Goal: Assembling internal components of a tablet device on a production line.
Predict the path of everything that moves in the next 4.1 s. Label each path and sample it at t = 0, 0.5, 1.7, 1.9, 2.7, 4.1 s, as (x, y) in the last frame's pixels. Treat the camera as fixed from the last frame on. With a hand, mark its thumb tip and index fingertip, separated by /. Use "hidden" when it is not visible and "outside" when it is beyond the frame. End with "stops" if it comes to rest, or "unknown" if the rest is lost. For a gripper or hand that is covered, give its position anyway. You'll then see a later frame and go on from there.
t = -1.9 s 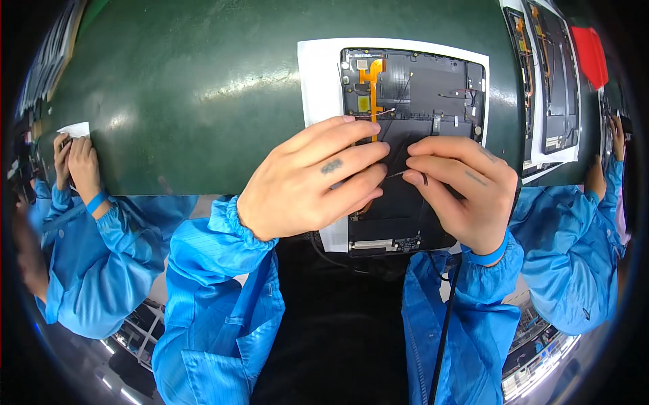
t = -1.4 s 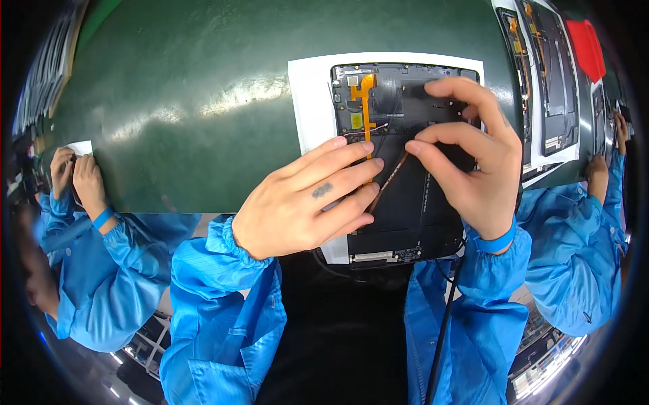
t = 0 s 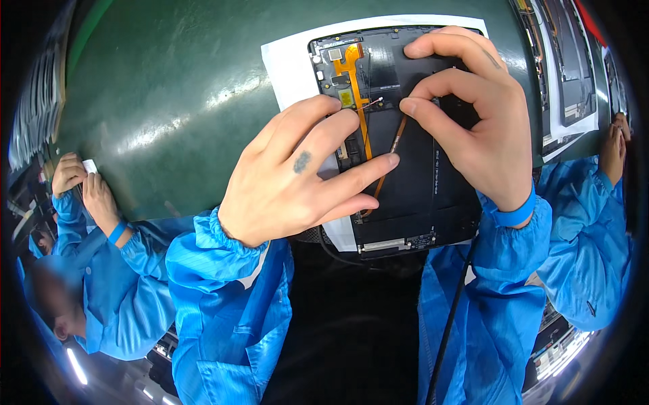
copper flex cable: (393, 148) (388, 160) (363, 134) stops
black flex cable: (436, 172) (436, 172) (419, 233) (418, 226) (418, 222) (414, 274)
white adhesive backing strip: hidden hidden (412, 219) (413, 218) (410, 201) hidden
left hand: (359, 204)/(384, 163) (364, 184)/(395, 135) (392, 259)/(412, 250) (399, 248)/(415, 233) (389, 245)/(408, 225) (365, 321)/(396, 313)
right hand: (419, 103)/(427, 97) (419, 104)/(425, 96) (415, 257)/(418, 267) (398, 262)/(403, 256) (415, 230)/(416, 225) (537, 209)/(542, 205)

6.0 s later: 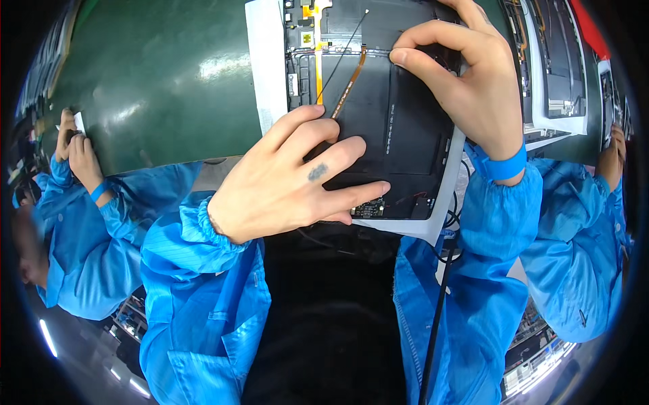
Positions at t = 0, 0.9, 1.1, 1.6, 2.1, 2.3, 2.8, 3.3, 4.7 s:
black tablet chassis: (367, 103) (367, 103) (367, 103) (367, 103) (367, 103) (367, 103) (367, 103) (367, 103) (379, 114)
white protective sheet: (267, 61) (267, 61) (267, 61) (267, 61) (267, 61) (267, 61) (267, 61) (267, 61) (282, 66)
black flex cable: (390, 128) (389, 135) (388, 136) (392, 143) (387, 141) stops
left hand: (340, 218)/(382, 189) (337, 227)/(380, 195) (337, 227)/(380, 195) (340, 232)/(384, 201) (342, 220)/(379, 192) (347, 204)/(379, 176) (366, 111)/(393, 76) (325, 209)/(339, 172) (311, 187)/(309, 185)
right hand: (409, 52)/(417, 37) (406, 62)/(406, 44) (405, 63)/(406, 46) (407, 66)/(407, 46) (403, 69)/(403, 33) (410, 55)/(406, 28) (420, 48)/(409, 38) (421, 51)/(411, 40) (435, 65)/(439, 46)

